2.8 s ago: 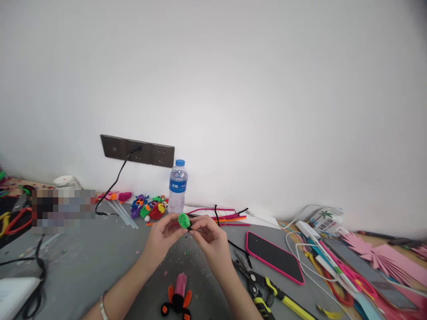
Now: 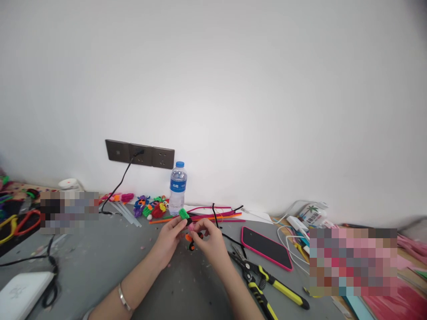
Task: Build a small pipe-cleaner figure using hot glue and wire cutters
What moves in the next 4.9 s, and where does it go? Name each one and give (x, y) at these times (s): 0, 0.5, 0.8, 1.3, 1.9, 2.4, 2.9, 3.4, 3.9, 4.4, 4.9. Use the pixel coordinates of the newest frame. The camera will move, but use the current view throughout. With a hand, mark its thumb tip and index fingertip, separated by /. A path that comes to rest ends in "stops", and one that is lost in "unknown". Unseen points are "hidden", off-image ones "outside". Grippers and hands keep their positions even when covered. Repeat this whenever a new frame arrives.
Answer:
green and black pipe-cleaner piece: (184, 215) (184, 215) (184, 214) (184, 215) (178, 211) (188, 219) (189, 219) (190, 219) (188, 220) (189, 221) (192, 227)
pink, orange and black pipe-cleaner figure: (191, 236) (198, 229) (198, 228) (198, 228) (197, 237) stops
left hand: (188, 221)/(188, 219) (187, 220)/(186, 217) (187, 220)/(185, 218) (187, 220)/(185, 217) (182, 215)/(179, 212) (193, 226)/(190, 218) (193, 227)/(189, 218) (193, 226)/(191, 220) (193, 227)/(191, 220) (192, 227)/(192, 221) (195, 234)/(195, 229)
right hand: (193, 229)/(196, 233) (198, 229)/(203, 207) (198, 229)/(206, 205) (198, 229)/(204, 206) (200, 229)/(198, 214) (198, 226)/(195, 226) (198, 225)/(197, 227) (199, 227)/(197, 229) (199, 227)/(196, 229) (198, 227)/(196, 230) (199, 230)/(200, 235)

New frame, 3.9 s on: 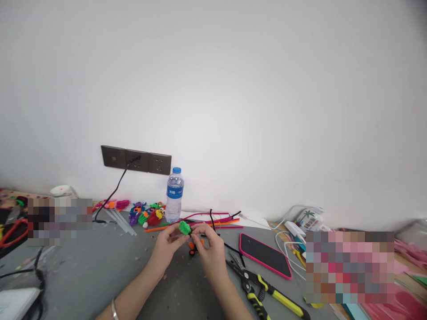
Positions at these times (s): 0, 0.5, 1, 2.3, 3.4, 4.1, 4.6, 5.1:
green and black pipe-cleaner piece: (185, 228) (186, 229) (188, 235) (188, 230) hidden (174, 220) (175, 222) (175, 223)
pale pink hot glue gun: hidden hidden hidden (77, 235) (179, 209) (214, 234) (213, 238) (213, 238)
left hand: (190, 235)/(188, 228) (189, 236)/(189, 229) (192, 243)/(192, 237) (189, 238)/(189, 231) unknown
right hand: (196, 235)/(193, 238) (195, 236)/(193, 238) (196, 238)/(197, 243) (20, 278)/(28, 268) (185, 238)/(182, 236) (210, 235)/(198, 240) (207, 241)/(200, 254) (206, 242)/(201, 254)

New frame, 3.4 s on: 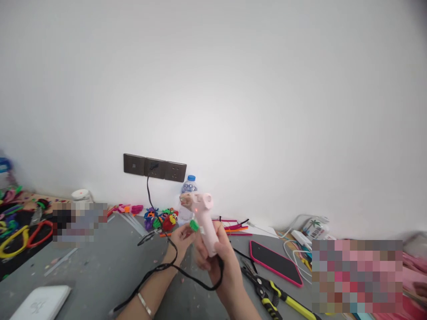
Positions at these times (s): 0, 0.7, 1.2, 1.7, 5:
pale pink hot glue gun: (202, 213) (229, 239) (228, 242) (229, 243) (90, 259)
right hand: (215, 238)/(209, 238) (227, 239)/(214, 244) (225, 245)/(218, 257) (225, 245)/(218, 258) (269, 311)/(277, 314)

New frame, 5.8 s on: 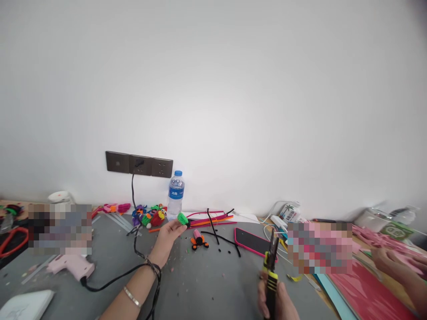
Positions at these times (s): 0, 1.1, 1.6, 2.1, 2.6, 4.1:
yellow and black wire cutters: (270, 262) (210, 236) (210, 237) stops
right hand: (276, 275)/(253, 270) (207, 241)/(202, 251) (207, 242)/(200, 251) (206, 242)/(199, 252) (206, 242)/(201, 254) (205, 242)/(200, 257)

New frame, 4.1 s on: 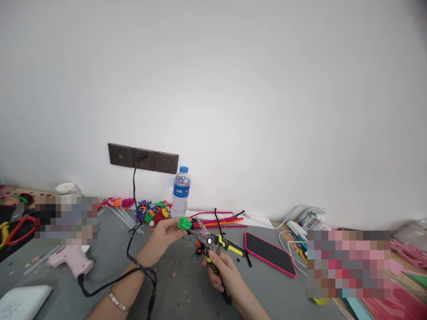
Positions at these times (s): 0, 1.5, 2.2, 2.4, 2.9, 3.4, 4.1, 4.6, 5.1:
left hand: (188, 230)/(191, 222) (188, 230)/(191, 223) (188, 230)/(191, 224) (188, 230)/(191, 224) (188, 230)/(191, 226) (184, 225)/(188, 225) (182, 223)/(184, 224) (180, 224)/(186, 224) (180, 227)/(184, 225)

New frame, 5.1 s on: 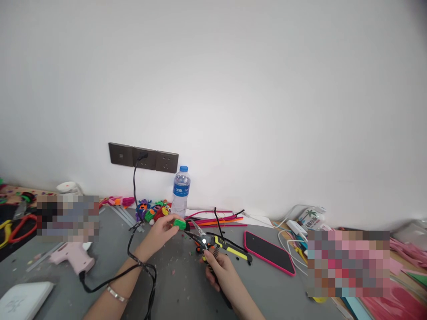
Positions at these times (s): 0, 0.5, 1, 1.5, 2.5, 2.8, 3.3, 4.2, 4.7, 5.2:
green and black pipe-cleaner piece: (180, 224) (180, 228) (182, 237) (191, 261) (190, 288) (189, 286) (188, 291) (187, 287) (186, 286) (190, 283)
yellow and black wire cutters: (207, 243) (207, 244) (209, 250) (223, 274) (223, 294) (220, 292) (220, 292) (219, 287) (219, 287) (222, 283)
left hand: (179, 226)/(184, 223) (178, 229)/(185, 228) (180, 238)/(187, 239) (189, 262)/(191, 270) (187, 285)/(185, 293) (189, 285)/(186, 288) (189, 288)/(185, 281) (186, 293)/(180, 282) (180, 296)/(184, 283) (186, 290)/(188, 282)
right hand: (206, 248)/(203, 262) (205, 250)/(206, 264) (206, 257)/(212, 270) (221, 284)/(234, 303) (222, 304)/outside (219, 298)/outside (220, 297)/(236, 319) (222, 289)/(235, 305) (222, 287)/(239, 315) (225, 283)/(237, 312)

